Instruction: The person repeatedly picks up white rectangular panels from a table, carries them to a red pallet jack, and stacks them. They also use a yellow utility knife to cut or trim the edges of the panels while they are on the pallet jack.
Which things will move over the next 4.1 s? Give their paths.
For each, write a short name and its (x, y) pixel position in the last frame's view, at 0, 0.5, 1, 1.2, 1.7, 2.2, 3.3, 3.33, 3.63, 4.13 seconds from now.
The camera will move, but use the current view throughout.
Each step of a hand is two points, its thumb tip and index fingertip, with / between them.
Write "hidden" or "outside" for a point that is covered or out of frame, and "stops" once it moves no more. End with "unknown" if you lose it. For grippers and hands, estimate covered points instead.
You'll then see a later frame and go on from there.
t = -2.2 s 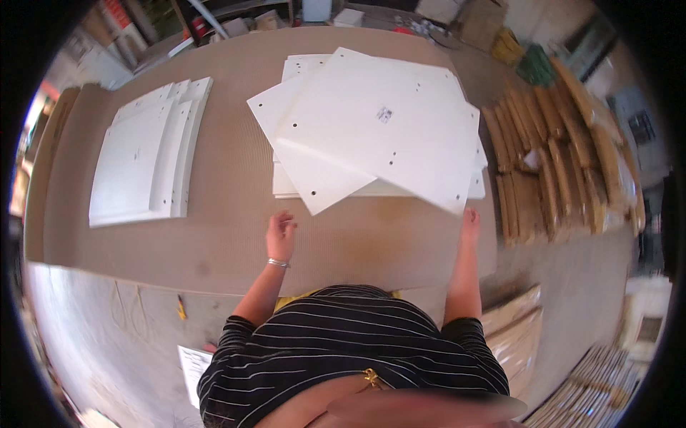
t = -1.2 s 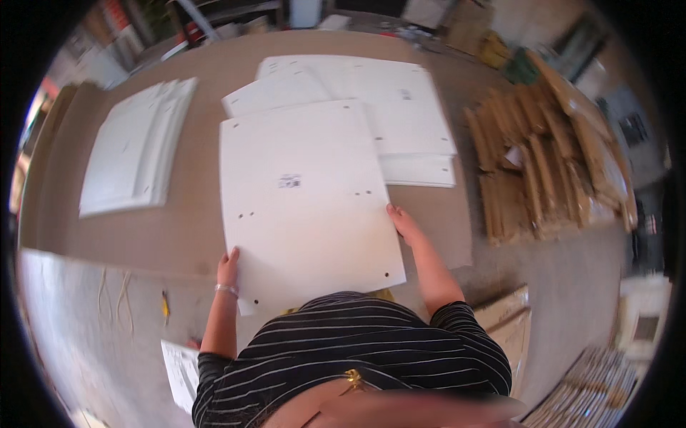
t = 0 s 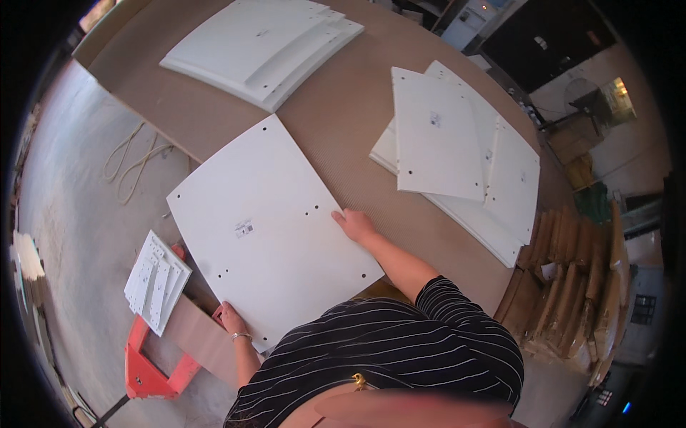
large white drilled panel: (268, 230) (286, 209) (286, 180) stops
medium white panel with corner holes: (436, 133) (434, 133) (441, 130) (430, 133) (435, 130) (433, 129) (422, 173) (422, 175) (419, 178) (383, 176)
medium white panel with corner holes: (514, 184) (514, 184) (514, 184) (514, 184) (500, 181) (498, 182) (482, 215) (482, 217) (481, 222) (461, 214)
left hand: (223, 302)/(231, 300) (233, 271)/(238, 274) (298, 178)/(281, 164) (388, 128)/(365, 117) (419, 115)/(392, 109) (412, 110)/(386, 105) (382, 173)/(368, 176) (381, 175)/(367, 180) (379, 179)/(365, 184) (339, 174)/(322, 182)
right hand: (333, 215)/(347, 221) (429, 193)/(435, 163) (414, 183)/(432, 158) (483, 182)/(499, 174) (512, 212)/(521, 215) (514, 219)/(520, 221) (504, 255)/(498, 252) (504, 258)/(497, 255) (503, 255)/(490, 255) (493, 251)/(490, 245)

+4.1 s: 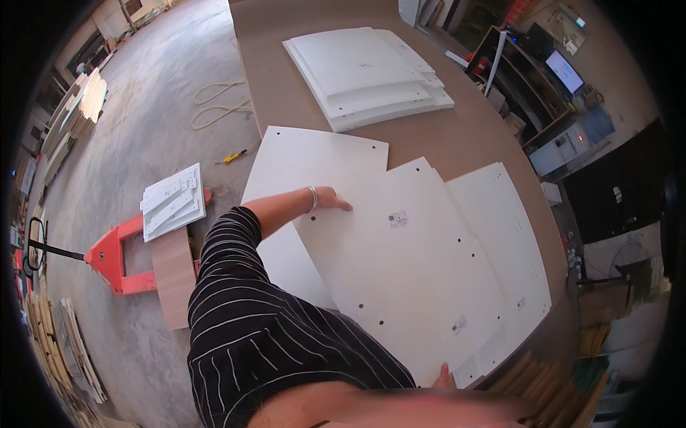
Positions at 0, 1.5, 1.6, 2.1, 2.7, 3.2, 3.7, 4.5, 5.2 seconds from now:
medium white panel with corner holes: (384, 233) (333, 59) (333, 58) (329, 56) (329, 56) (329, 56) (329, 56) hidden hidden
medium white panel with corner holes: hidden (359, 82) (359, 84) (381, 89) (381, 89) (381, 89) (381, 89) hidden hidden
medium white panel with corner holes: (442, 316) (401, 129) (408, 147) (475, 281) (470, 225) (491, 206) (491, 206) hidden hidden
left hand: (350, 210)/(336, 210) (314, 80)/(312, 69) (312, 85)/(308, 73) (345, 138)/(344, 119) (422, 198)/(412, 189) (412, 220)/(406, 203) (206, 273)/(208, 267) (173, 266)/(176, 271) (158, 241)/(153, 245)
right hand: (448, 364)/(451, 359) (417, 144)/(418, 153) (429, 170)/(430, 177) (486, 318)/(482, 318) (486, 259)/(492, 266) (460, 269)/(477, 258) (267, 250)/(263, 237) (220, 209)/(224, 214) (226, 190)/(231, 195)

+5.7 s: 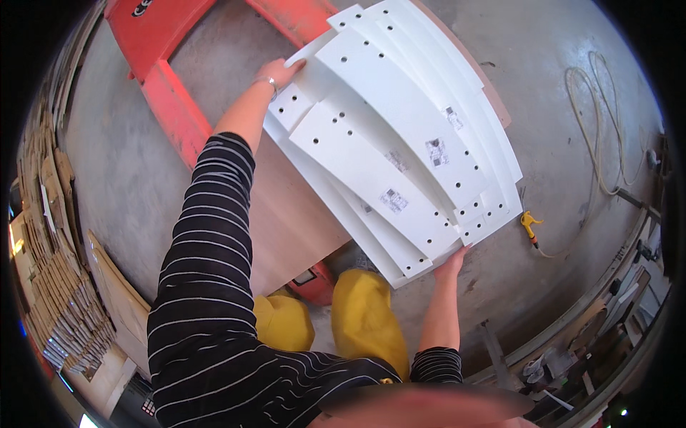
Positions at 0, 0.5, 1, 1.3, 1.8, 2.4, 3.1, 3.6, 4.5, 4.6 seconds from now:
stack of white boards and slats: (391, 152) (390, 156) (360, 200) (307, 222) (286, 217) (281, 181) (276, 188) (260, 184) stops
narrow white drilled slat: (375, 180) (379, 188) (358, 243) (312, 266) (294, 250) (293, 212) (289, 209) (273, 207) stops
narrow white drilled slat: (407, 112) (400, 117) (352, 177) (277, 209) (250, 213) (243, 186) (236, 197) (223, 193) stops
narrow white drilled slat: (434, 96) (420, 100) (370, 140) (302, 161) (263, 186) (247, 155) hidden hidden hidden hidden
yellow air blow gun: (528, 223) (528, 223) (528, 223) (528, 223) (528, 223) (528, 223) (528, 223) (528, 223) (556, 230) (532, 220)
left hand: (304, 62)/(284, 67) (287, 81)/(268, 83) (229, 163)/(242, 169) (194, 218)/(208, 219) (208, 262)/(220, 259) (213, 252)/(222, 255) (216, 246)/(224, 251) (198, 247)/(201, 254) (428, 166)/(432, 141) (426, 163)/(431, 138)
right hand: (470, 243)/(455, 235) (474, 234)/(467, 233) (479, 250)/(469, 246) (442, 242)/(435, 244) (379, 186)/(382, 193) (355, 138)/(364, 140) (296, 179)/(299, 154) (523, 217)/(533, 220) (545, 233)/(556, 231) (533, 230)/(540, 226)

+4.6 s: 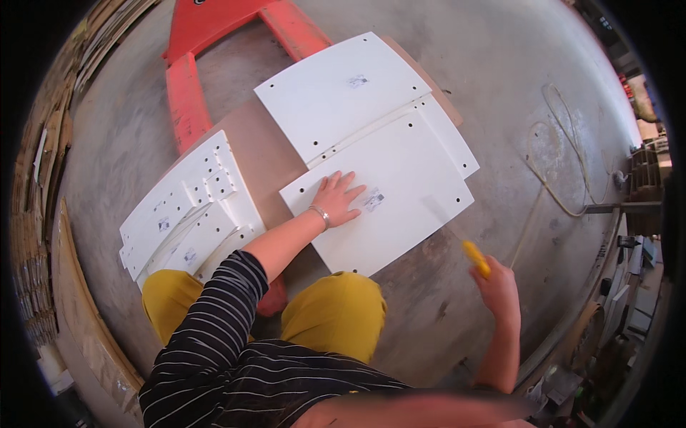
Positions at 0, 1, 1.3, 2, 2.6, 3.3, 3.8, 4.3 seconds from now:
yellow air blow gun: (476, 257) (165, 218) (151, 201) (138, 229) (173, 269) (238, 245) (195, 238) (281, 251)
left hand: (356, 212)/(362, 186) (171, 216)/(162, 207) (167, 216)/(160, 208) (164, 252)/(150, 238) (194, 290)/(177, 275) (197, 287)/(187, 271) (194, 285)/(183, 269) (191, 284)/(184, 268)
right hand: (481, 270)/(489, 265) (163, 238)/(177, 225) (141, 224)/(149, 202) (133, 255)/(139, 241) (175, 285)/(181, 265) (247, 261)/(261, 243) (191, 259)/(200, 237) (291, 269)/(305, 252)

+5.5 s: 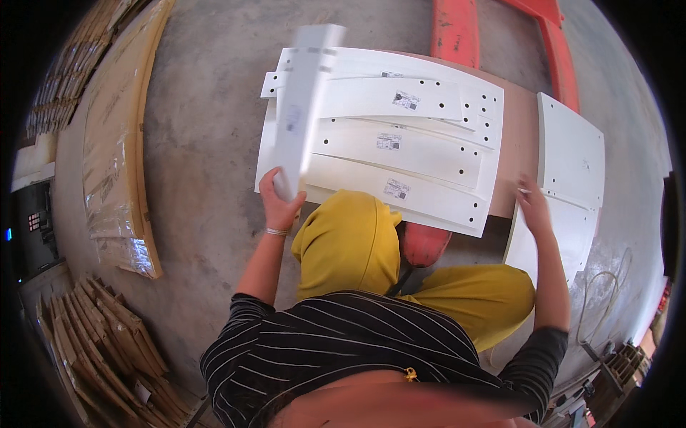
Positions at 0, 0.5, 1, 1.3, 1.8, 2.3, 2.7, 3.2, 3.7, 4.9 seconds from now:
narrow white drilled slat: (303, 107) (245, 143) (345, 154) (376, 180) (387, 175) (387, 175) (387, 175) (387, 175) hidden hidden
narrow white drilled slat: (381, 100) (357, 106) (347, 87) (371, 77) (379, 74) (384, 62) (439, 51) (612, 268) hidden outside
narrow white drilled slat: hidden hidden hidden hidden (368, 87) (372, 75) (434, 32) (635, 275) hidden outside
narrow white drilled slat: (381, 77) (381, 77) (381, 77) (381, 77) (381, 77) (381, 107) (389, 101) (372, 103) hidden outside
left hand: (302, 194)/(276, 168) (276, 202)/(252, 190) (296, 196)/(288, 166) (315, 203)/(318, 174) (339, 166)/(343, 134) (368, 124)/(368, 90) (366, 115)/(380, 81) (340, 115)/(334, 99) unknown
right hand: (519, 196)/(522, 176) (393, 132)/(379, 89) (412, 127)/(408, 94) (432, 103)/(427, 64) (438, 111)/(430, 66) (434, 94)/(420, 54) (470, 72)/(454, 27) (606, 330)/(598, 285) unknown

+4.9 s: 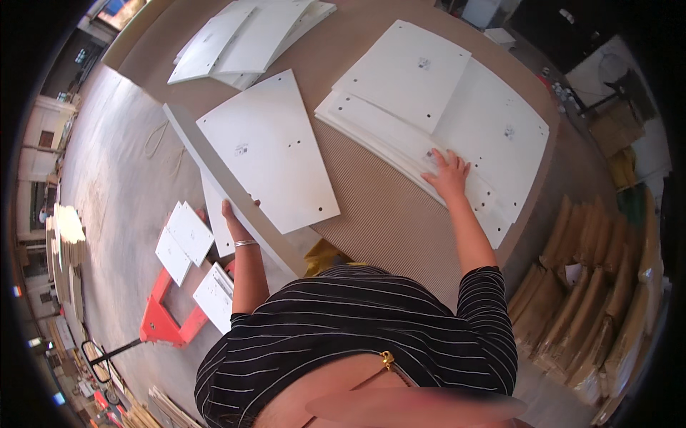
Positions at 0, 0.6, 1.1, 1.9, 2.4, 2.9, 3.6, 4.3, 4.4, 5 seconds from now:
large white drilled panel: (263, 152) (263, 152) (263, 152) (263, 152) (263, 152) (263, 152) (263, 152) (263, 152) (263, 152) (262, 169)
medium white panel with corner holes: (407, 75) (407, 75) (407, 75) (407, 75) (407, 75) (407, 75) (408, 76) (406, 77) (405, 79) (393, 78)
narrow white drilled slat: (423, 155) (493, 173) (499, 183) (399, 209) (391, 197) stops
narrow white drilled slat: (230, 193) (377, 130) (372, 221) (354, 226) (348, 207) stops
left hand: (224, 202)/(236, 193) (322, 200)/(314, 167) (352, 235)/(371, 217) (373, 243)/(383, 231) (384, 176)/(386, 187) (378, 165)/(382, 180) (352, 105)/(339, 99) (357, 88)/(350, 91) (356, 89)/(350, 93) (236, 239)/(227, 237)
right hand: (427, 176)/(435, 152) (494, 207)/(512, 186) (486, 262)/(508, 244) (424, 245)/(436, 218) (485, 146)/(485, 139) (481, 81)/(486, 79) (433, 111)/(451, 100) (424, 120)/(445, 111) (425, 121)/(447, 111) (392, 171)/(396, 156)

